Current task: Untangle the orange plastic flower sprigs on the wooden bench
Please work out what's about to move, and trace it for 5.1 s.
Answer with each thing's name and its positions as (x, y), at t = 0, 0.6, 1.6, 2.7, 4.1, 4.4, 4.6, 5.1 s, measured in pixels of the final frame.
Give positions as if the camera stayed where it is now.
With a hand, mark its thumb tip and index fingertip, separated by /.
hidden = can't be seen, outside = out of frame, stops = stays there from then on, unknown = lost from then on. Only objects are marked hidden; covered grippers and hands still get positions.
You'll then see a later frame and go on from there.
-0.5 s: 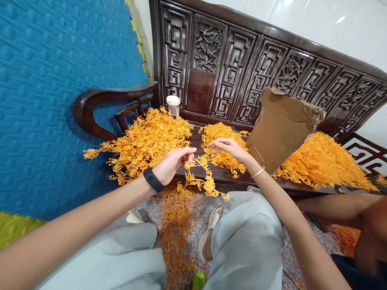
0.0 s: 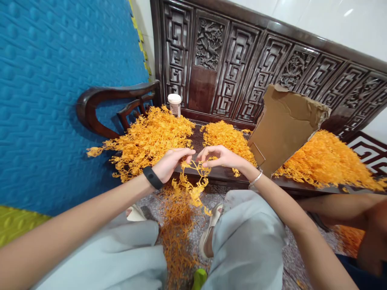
orange plastic flower sprig: (193, 182) (194, 173) (211, 177) (197, 180) (209, 175) (204, 184) (193, 191) (188, 191)
left hand: (195, 151)/(187, 163) (191, 150)/(187, 160) (219, 149)/(219, 158) (198, 149)/(198, 157) (213, 147)/(211, 154) (215, 158)/(211, 166) (205, 163)/(201, 170) (199, 160)/(196, 167)
right hand: (204, 168)/(202, 164) (207, 158)/(208, 159) (237, 133)/(235, 137) (206, 156)/(209, 159) (224, 136)/(222, 140) (250, 137)/(248, 141) (245, 138)/(246, 138) (220, 146)/(218, 149)

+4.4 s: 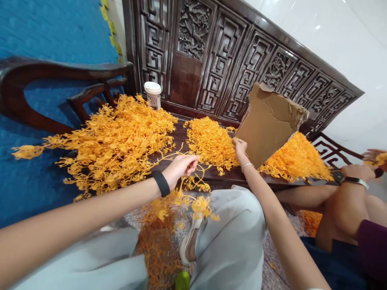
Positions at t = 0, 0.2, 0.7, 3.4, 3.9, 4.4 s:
orange plastic flower sprig: (186, 189) (173, 197) (168, 197) (163, 194) (163, 194) (168, 193)
left hand: (200, 159)/(195, 168) (188, 164)/(184, 173) (181, 161)/(177, 170) (168, 160)/(167, 169) (167, 160)/(166, 168) (172, 158)/(172, 166)
right hand: (236, 136)/(233, 139) (231, 137)/(231, 137) (205, 145)/(203, 148) (184, 220)/(183, 227) unknown

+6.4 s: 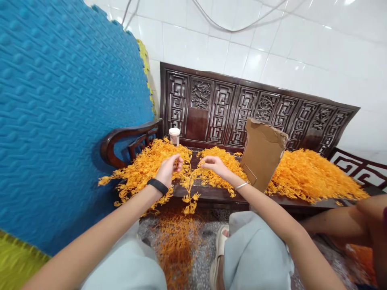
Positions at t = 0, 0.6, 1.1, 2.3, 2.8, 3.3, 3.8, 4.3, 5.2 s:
orange plastic flower sprig: (189, 182) (200, 178) (204, 176) (204, 187) (204, 186) (197, 189) (195, 183) (204, 184) (198, 172)
left hand: (181, 154)/(181, 161) (191, 156)/(192, 164) (197, 158)/(195, 168) (199, 158)/(195, 170) (197, 160)/(186, 175) (196, 166)/(185, 180) (191, 163)/(184, 176) (201, 164)/(200, 172) (198, 158)/(202, 165)
right hand: (201, 165)/(200, 164) (210, 166)/(208, 166) (216, 161)/(216, 163) (228, 151)/(228, 150) (206, 165)/(201, 167) (206, 180)/(204, 178) (207, 172)/(207, 173) (213, 154)/(215, 156) (212, 146)/(211, 148)

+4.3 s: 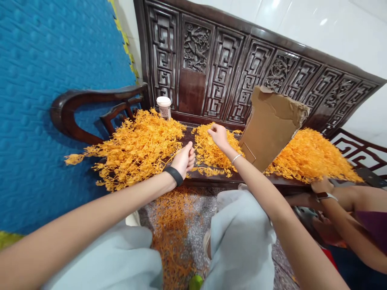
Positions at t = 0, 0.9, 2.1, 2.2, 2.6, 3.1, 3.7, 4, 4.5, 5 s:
orange plastic flower sprig: (197, 168) (190, 153) (177, 152) (173, 151) (178, 157) (184, 158) (181, 161) (188, 165) (189, 173) (181, 175)
left hand: (193, 143)/(191, 154) (190, 135)/(194, 145) (169, 129)/(165, 145) (170, 132)/(167, 148) (173, 142)/(170, 160) (176, 140)/(173, 158) (168, 134)/(166, 152) (177, 141)/(175, 156) (188, 144)/(181, 163) (178, 145)/(153, 166)
right hand: (210, 131)/(212, 134) (209, 121)/(207, 123) (202, 142)/(196, 146) (196, 146)/(191, 149) (187, 160)/(187, 158) (199, 143)/(203, 144) (201, 155)/(197, 154) (204, 144)/(203, 146) (231, 131)/(230, 131) (222, 126)/(221, 128)

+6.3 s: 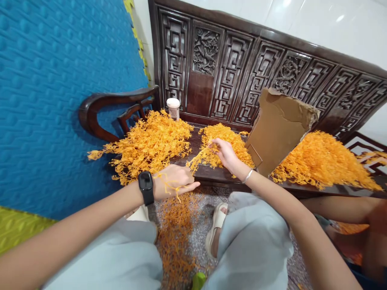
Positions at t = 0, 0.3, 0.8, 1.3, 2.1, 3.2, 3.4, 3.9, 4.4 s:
orange plastic flower sprig: (195, 163) (196, 164) (201, 185) (216, 202) (194, 182) (206, 147) (208, 151) (188, 170) (186, 174)
left hand: (199, 185)/(185, 189) (209, 183)/(192, 183) (213, 172)/(204, 173) (234, 234)/(225, 237) (211, 201)/(202, 197) (176, 181)/(200, 178) (161, 172)/(173, 168) (188, 147)/(193, 148) (198, 165)/(200, 167)

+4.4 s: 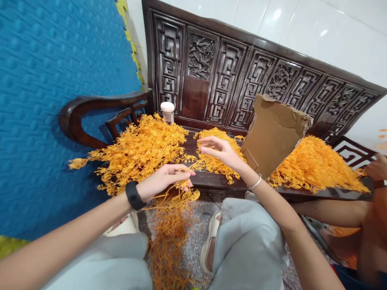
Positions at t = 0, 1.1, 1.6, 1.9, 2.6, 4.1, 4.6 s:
orange plastic flower sprig: (180, 185) (189, 180) (207, 190) (198, 181) (189, 169) (184, 186) (186, 181)
left hand: (193, 175)/(195, 177) (197, 154)/(198, 162) (221, 185)/(219, 199) (210, 173)/(209, 181) (195, 164)/(194, 172) (191, 183)/(188, 195) (188, 178)/(185, 191)
right hand: (202, 151)/(198, 144) (206, 133)/(206, 140) (233, 141)/(235, 142) (229, 138)/(231, 136) (216, 148)/(212, 149) unknown

